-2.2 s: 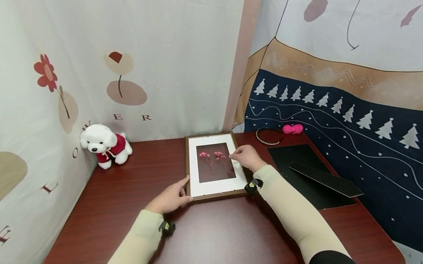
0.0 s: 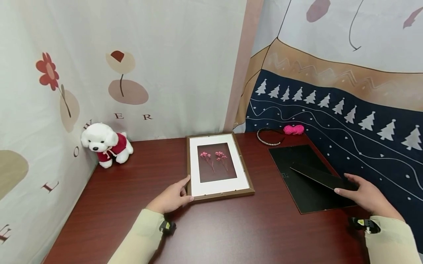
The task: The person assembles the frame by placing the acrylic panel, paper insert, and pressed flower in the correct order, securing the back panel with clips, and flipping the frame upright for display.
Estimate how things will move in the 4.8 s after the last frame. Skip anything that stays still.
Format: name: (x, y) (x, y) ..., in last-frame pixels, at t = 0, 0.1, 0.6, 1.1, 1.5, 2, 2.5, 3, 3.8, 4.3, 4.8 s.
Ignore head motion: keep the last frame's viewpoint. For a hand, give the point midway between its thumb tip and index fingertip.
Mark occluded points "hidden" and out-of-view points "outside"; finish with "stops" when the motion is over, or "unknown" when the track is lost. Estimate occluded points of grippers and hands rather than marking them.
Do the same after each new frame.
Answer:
black backing panel with stand: (311, 175) (311, 175) (311, 175) (311, 176) (311, 176) (310, 176) (310, 175) (311, 173) (304, 165) (291, 159) (273, 155)
right hand: (337, 182) (337, 183) (335, 186) (334, 187) (335, 187) (333, 186) (331, 186) (331, 186) (323, 179) (310, 172) (292, 166)

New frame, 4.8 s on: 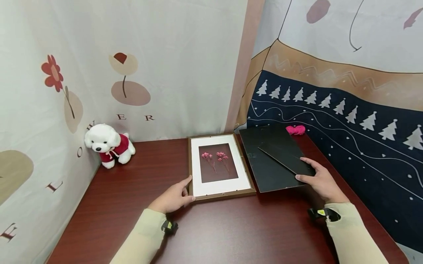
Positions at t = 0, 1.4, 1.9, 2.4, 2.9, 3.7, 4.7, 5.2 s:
black backing panel with stand: (274, 155) (237, 154) (224, 158) (219, 159) (218, 160) stops
right hand: (293, 166) (253, 162) (240, 165) (232, 165) (231, 166) (229, 171) (221, 167) (202, 188)

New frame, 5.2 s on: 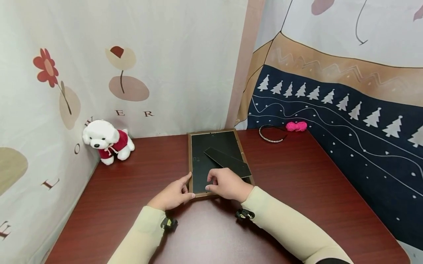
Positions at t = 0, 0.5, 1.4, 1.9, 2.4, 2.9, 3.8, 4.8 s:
right hand: (202, 186) (201, 191) (202, 190) (203, 190) (203, 190) (203, 190) (219, 195) (238, 183)

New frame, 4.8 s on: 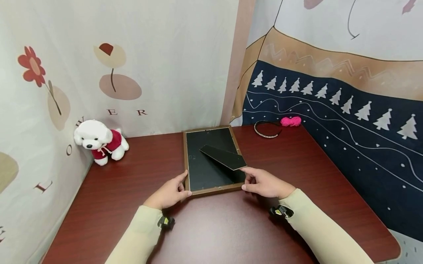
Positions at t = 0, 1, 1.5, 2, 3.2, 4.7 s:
right hand: (234, 180) (224, 178) (223, 177) (222, 176) (239, 161) (239, 164)

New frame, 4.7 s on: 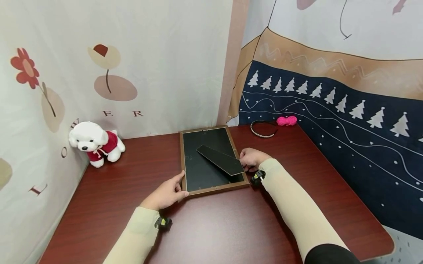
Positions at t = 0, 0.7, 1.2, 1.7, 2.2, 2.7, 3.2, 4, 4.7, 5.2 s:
black backing panel with stand: (210, 157) (212, 163) (213, 167) (213, 167) (213, 167) (213, 169) stops
wooden picture frame: (210, 158) (212, 164) (213, 169) (213, 169) (213, 169) (213, 170) stops
left hand: (180, 182) (181, 191) (178, 185) (177, 183) (179, 183) (179, 184) (177, 184) (175, 166) (176, 159) (175, 159)
right hand: (236, 163) (240, 170) (235, 165) (234, 160) (234, 161) (235, 163) (233, 161) (228, 147) stops

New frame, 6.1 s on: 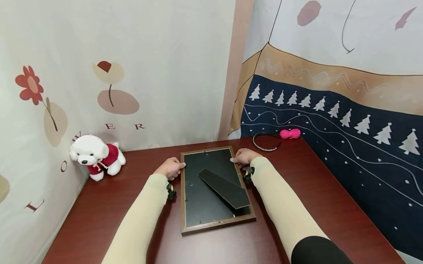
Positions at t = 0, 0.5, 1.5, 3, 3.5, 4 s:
left hand: (176, 166) (178, 165) (194, 148) stops

